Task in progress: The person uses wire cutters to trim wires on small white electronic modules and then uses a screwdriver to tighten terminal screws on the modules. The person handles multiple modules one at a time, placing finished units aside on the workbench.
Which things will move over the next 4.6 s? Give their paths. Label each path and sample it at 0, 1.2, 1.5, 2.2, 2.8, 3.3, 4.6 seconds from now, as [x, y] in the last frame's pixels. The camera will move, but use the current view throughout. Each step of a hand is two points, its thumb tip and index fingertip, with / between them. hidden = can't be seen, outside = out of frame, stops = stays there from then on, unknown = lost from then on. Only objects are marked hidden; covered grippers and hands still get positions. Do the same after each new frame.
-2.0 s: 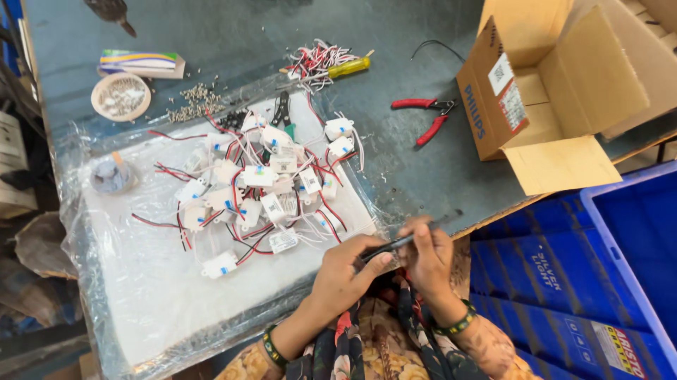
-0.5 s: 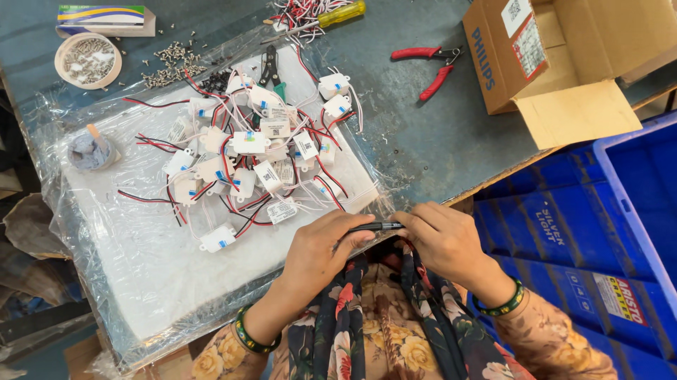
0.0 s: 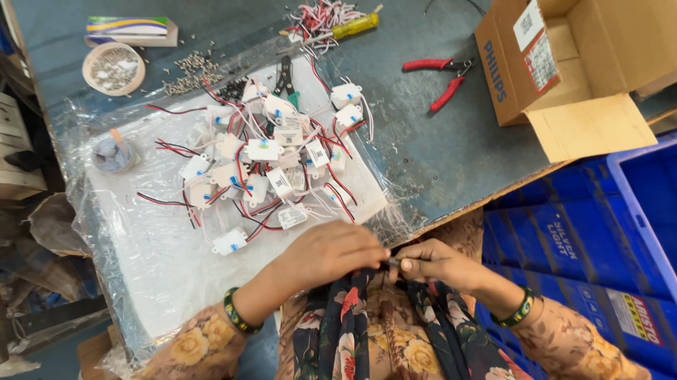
black marker pen: [392, 262] [473, 219] [426, 214] [418, 222] [501, 245] [455, 221] [514, 231]
small white wired module: [348, 116] [348, 116] [399, 196] [399, 199] [407, 218] [427, 213] [424, 187]
small white wired module: [345, 96] [345, 96] [420, 185] [424, 194] [427, 200] stops
small white wired module: [316, 154] [316, 154] [316, 156] [342, 128] stops
pile of white wired modules: [256, 160] [256, 160] [250, 167] [249, 146] [276, 154] stops
left hand: [374, 265]/[387, 246] [382, 260]/[391, 239] [327, 212]/[340, 195] [369, 221]/[378, 186] [395, 222]/[407, 205] [410, 213]/[423, 196] [403, 212]/[417, 191]
right hand: [404, 263]/[398, 277] [452, 192]/[450, 177] [397, 211]/[404, 187] [394, 209]/[410, 186] [477, 213]/[470, 203] [437, 194]/[443, 189] [453, 211]/[453, 203]

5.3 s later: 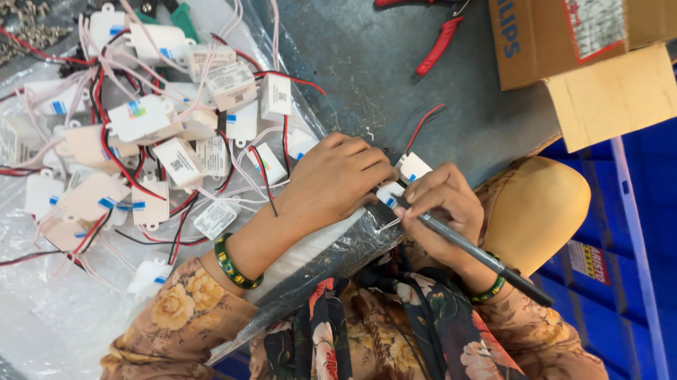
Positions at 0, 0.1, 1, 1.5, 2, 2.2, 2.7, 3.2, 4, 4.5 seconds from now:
small white wired module: [390, 194] [391, 200] [396, 207] stops
right hand: [401, 212]/[413, 212] [395, 214]/[409, 216] [389, 216]/[407, 219] [387, 213]/[406, 217] [388, 213]/[407, 216] [389, 213]/[408, 218] stops

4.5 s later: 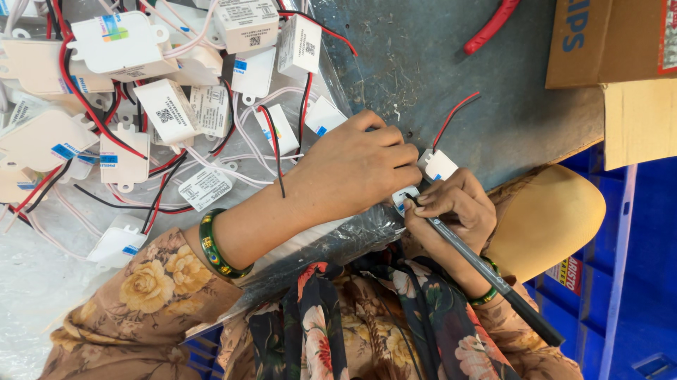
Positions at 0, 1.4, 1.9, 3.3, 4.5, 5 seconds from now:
black marker pen: [483, 269] [490, 269] [530, 276] [522, 273] [482, 271] [486, 271]
small white wired module: [405, 199] [406, 199] [405, 203] outside hidden hidden
small white wired module: [438, 166] [438, 166] [438, 166] [423, 197] [412, 203] [411, 204]
left hand: [393, 191]/[406, 178] [394, 187]/[403, 179] [389, 205]/[402, 185] [405, 207]/[425, 185] [403, 194]/[407, 191] [402, 194]/[407, 192]
right hand: [407, 205]/[425, 211] [410, 203]/[428, 211] [460, 199]/[478, 216] [430, 215]/[454, 223] [406, 207]/[425, 214] [408, 207]/[430, 215]

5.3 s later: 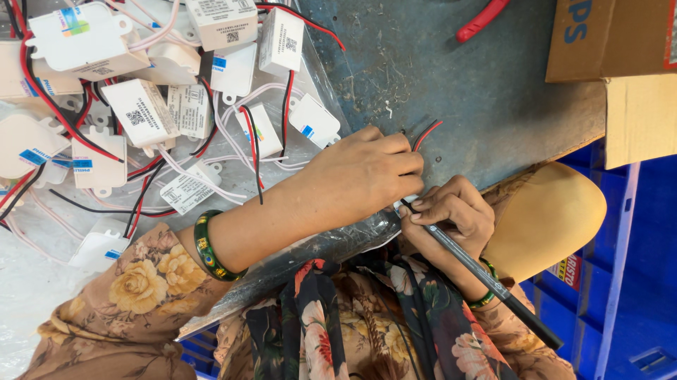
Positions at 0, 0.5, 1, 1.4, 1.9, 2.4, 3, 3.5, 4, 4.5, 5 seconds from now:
black marker pen: [480, 273] [487, 276] [482, 275] [489, 273] [485, 271] [489, 272] [489, 269] [512, 284] [600, 303] [628, 329] [614, 307]
small white wired module: [405, 205] [406, 207] [406, 205] [406, 207] [406, 205] [406, 204] [406, 204] [410, 207] [464, 102] outside outside
small white wired module: [281, 40] [281, 40] [281, 40] [281, 40] [281, 40] [281, 40] [281, 40] [281, 40] [281, 40] outside [443, 101]
small white wired module: [314, 120] [314, 120] [314, 120] [314, 120] [314, 120] [314, 120] [314, 120] [314, 120] [314, 120] [314, 120] [319, 96]
left hand: [396, 195]/[401, 193] [397, 195]/[401, 194] [397, 194]/[402, 194] [397, 194]/[403, 193] [395, 196]/[403, 193] [397, 194]/[404, 193] [396, 193]/[403, 191] [392, 194]/[404, 189] [437, 122]/[466, 83] [308, 11]/outside [416, 106]/[439, 58]
right hand: [402, 208]/[422, 215] [409, 206]/[429, 217] [404, 206]/[424, 216] [411, 206]/[432, 216] [408, 206]/[426, 214] [409, 205]/[428, 214] [409, 202]/[429, 211] [434, 208]/[456, 222] [548, 217]/[568, 235] [554, 243]/[573, 259] [540, 224]/[564, 239]

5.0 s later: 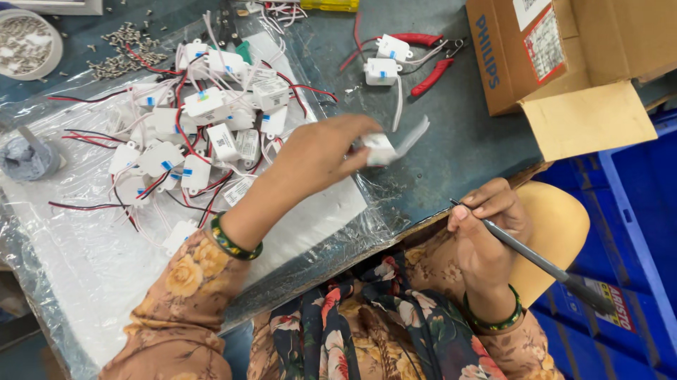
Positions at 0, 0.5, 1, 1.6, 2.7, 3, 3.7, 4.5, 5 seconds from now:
black marker pen: [532, 256] [534, 247] [539, 238] [569, 244] [471, 272] [486, 264] [468, 270] stops
small white wired module: [379, 149] [386, 165] [386, 165] [404, 168] [410, 214] [416, 207] [417, 213] stops
small white wired module: [324, 165] [326, 150] [313, 68] [387, 188] [399, 235] [408, 228] stops
left hand: [366, 154]/[371, 130] [326, 134]/[348, 123] [317, 89]/[305, 53] [378, 201]/[405, 150] [385, 240]/[415, 208] [396, 230]/[417, 201] [398, 235]/[421, 205] stops
right hand: [462, 210]/[480, 216] [464, 206]/[480, 212] [464, 204]/[480, 209] [504, 212]/[518, 220] [403, 240]/[418, 242] [420, 232]/[438, 236] [405, 237]/[420, 237] stops

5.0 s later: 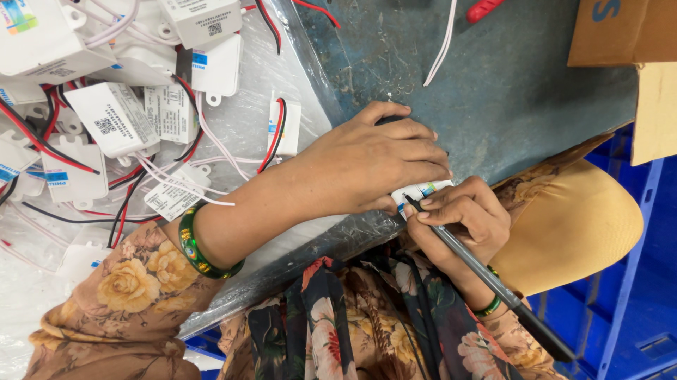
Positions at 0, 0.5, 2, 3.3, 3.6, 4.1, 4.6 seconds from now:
black marker pen: [489, 277] [491, 278] [492, 280] [507, 280] [512, 267] [501, 264] [503, 263]
left hand: [397, 208]/[441, 175] [399, 206]/[440, 176] [403, 207]/[442, 176] [395, 211]/[442, 175] [391, 212]/[454, 155] [388, 214]/[450, 157] [388, 215]/[445, 157]
right hand: [408, 209]/[431, 217] [412, 206]/[436, 217] [412, 205]/[434, 218] [423, 204]/[444, 214] [428, 198]/[451, 208] [421, 196]/[442, 206] [420, 197]/[441, 205]

